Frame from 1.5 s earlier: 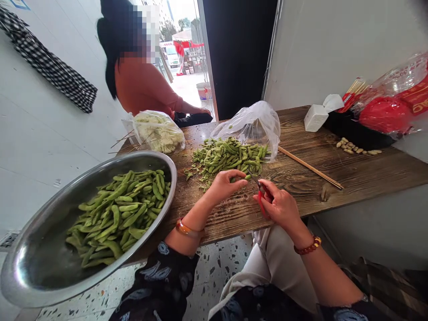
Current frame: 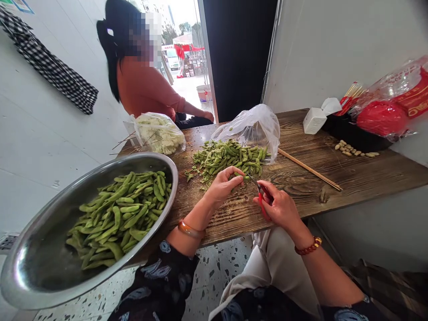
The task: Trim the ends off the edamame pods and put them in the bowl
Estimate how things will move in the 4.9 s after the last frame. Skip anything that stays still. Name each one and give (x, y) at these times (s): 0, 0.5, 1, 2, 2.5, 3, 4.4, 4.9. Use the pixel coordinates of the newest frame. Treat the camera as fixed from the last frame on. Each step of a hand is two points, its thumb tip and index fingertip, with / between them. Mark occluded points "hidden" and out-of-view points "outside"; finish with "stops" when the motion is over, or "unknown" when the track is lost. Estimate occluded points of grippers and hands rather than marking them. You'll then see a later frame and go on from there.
green edamame pod: (241, 177) (245, 179) (218, 169) hidden hidden hidden hidden hidden
green edamame pod: hidden hidden hidden hidden (227, 174) (241, 175) (242, 184) (241, 185)
left hand: (247, 177)/(244, 176) (248, 178)/(245, 178) (220, 159)/(217, 167) (228, 179)/(228, 177) (237, 176)/(234, 175) (241, 176)/(245, 174) (254, 188)/(252, 188) (253, 189)/(250, 188)

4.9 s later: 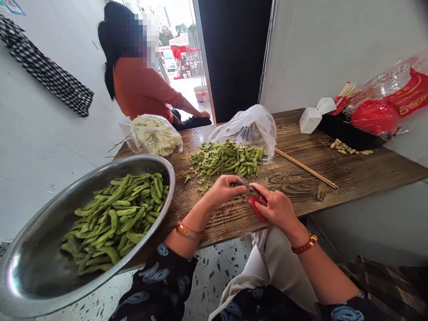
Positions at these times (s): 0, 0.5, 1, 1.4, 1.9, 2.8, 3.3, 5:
red-handled scissors: (253, 194) (259, 194) (258, 194) (259, 195) (258, 194) (256, 192) (254, 197) (279, 186)
green edamame pod: (238, 185) (240, 177) (246, 183) (247, 182) (245, 184) (242, 179) (242, 190) hidden
left hand: (249, 189)/(247, 189) (239, 176)/(238, 176) (248, 182)/(244, 185) (248, 183)/(244, 185) (249, 184)/(244, 185) (248, 182)/(243, 185) (249, 190)/(244, 190) (232, 168)/(233, 159)
right hand: (251, 200)/(250, 185) (252, 198)/(254, 182) (251, 199)/(254, 182) (252, 198)/(254, 181) (252, 197)/(254, 181) (254, 198)/(253, 183) (254, 203)/(250, 187) (275, 184)/(267, 175)

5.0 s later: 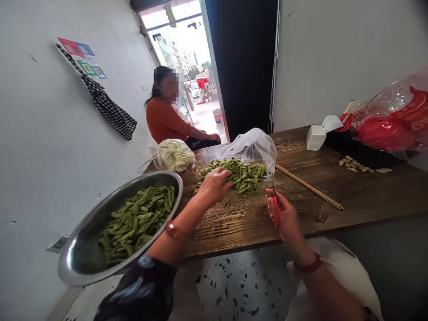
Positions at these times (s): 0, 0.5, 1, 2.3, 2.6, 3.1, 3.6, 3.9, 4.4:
red-handled scissors: (275, 202) (274, 201) (273, 200) (254, 181) (252, 179) (249, 191) (246, 194) stops
left hand: (231, 183)/(233, 175) (264, 175)/(261, 169) (240, 175)/(243, 168) (236, 185)/(237, 186) (238, 185)/(236, 188) (238, 186)/(239, 188) (240, 189)/(243, 190) (240, 190)/(242, 191) (238, 190)/(239, 192)

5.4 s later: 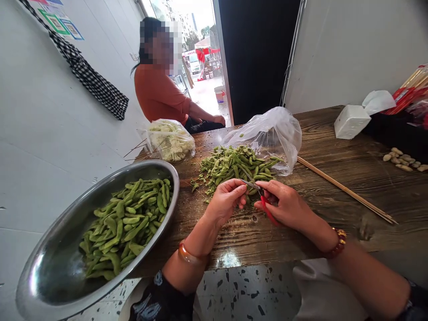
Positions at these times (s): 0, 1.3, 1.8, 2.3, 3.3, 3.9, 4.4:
red-handled scissors: (263, 197) (269, 187) (267, 187) (262, 196) stops
left hand: (250, 187)/(246, 188) (231, 177)/(233, 181) (238, 195)/(236, 195) (247, 189)/(242, 192) (248, 188)/(247, 190) (247, 186)/(244, 187) (247, 185)/(244, 187)
right hand: (256, 203)/(254, 185) (263, 191)/(261, 177) (262, 193)/(260, 179) (256, 205)/(253, 187) stops

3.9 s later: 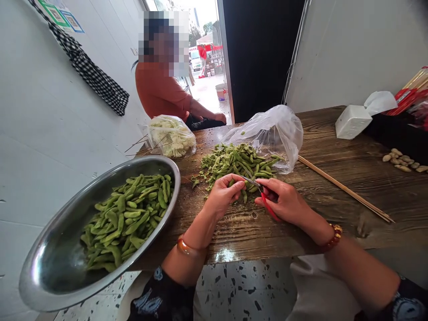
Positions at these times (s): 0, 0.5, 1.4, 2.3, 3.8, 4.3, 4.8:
left hand: (247, 182)/(245, 183) (248, 182)/(244, 184) (243, 181)/(243, 183) (247, 184)/(245, 181) (244, 180)/(238, 182) (235, 174)/(230, 176) (246, 181)/(239, 181)

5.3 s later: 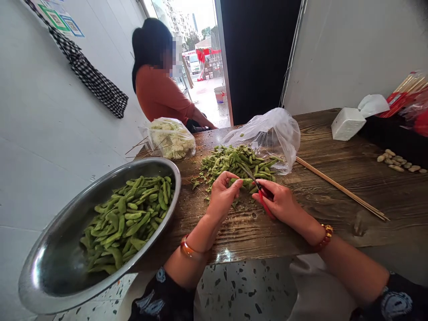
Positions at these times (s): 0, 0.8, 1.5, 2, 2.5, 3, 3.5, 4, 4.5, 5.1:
green edamame pod: hidden hidden (242, 181) (243, 183) (248, 186) (247, 187) (249, 190) (247, 187) (248, 190) (237, 178)
left hand: (245, 180)/(238, 180) (238, 188)/(238, 186) (240, 183)/(239, 185) (249, 183)/(247, 183) (254, 187)/(250, 189) (251, 188)/(247, 190) (254, 190)/(252, 193) (251, 189)/(247, 190) (253, 192)/(250, 197) (239, 177)/(236, 179)
right hand: (255, 194)/(253, 183) (260, 188)/(259, 176) (257, 192)/(257, 178) (254, 197)/(254, 181) (254, 199)/(254, 184) (254, 201)/(253, 188) (254, 201)/(253, 186) (254, 201)/(252, 189) (253, 203)/(252, 187) (255, 197)/(254, 182)

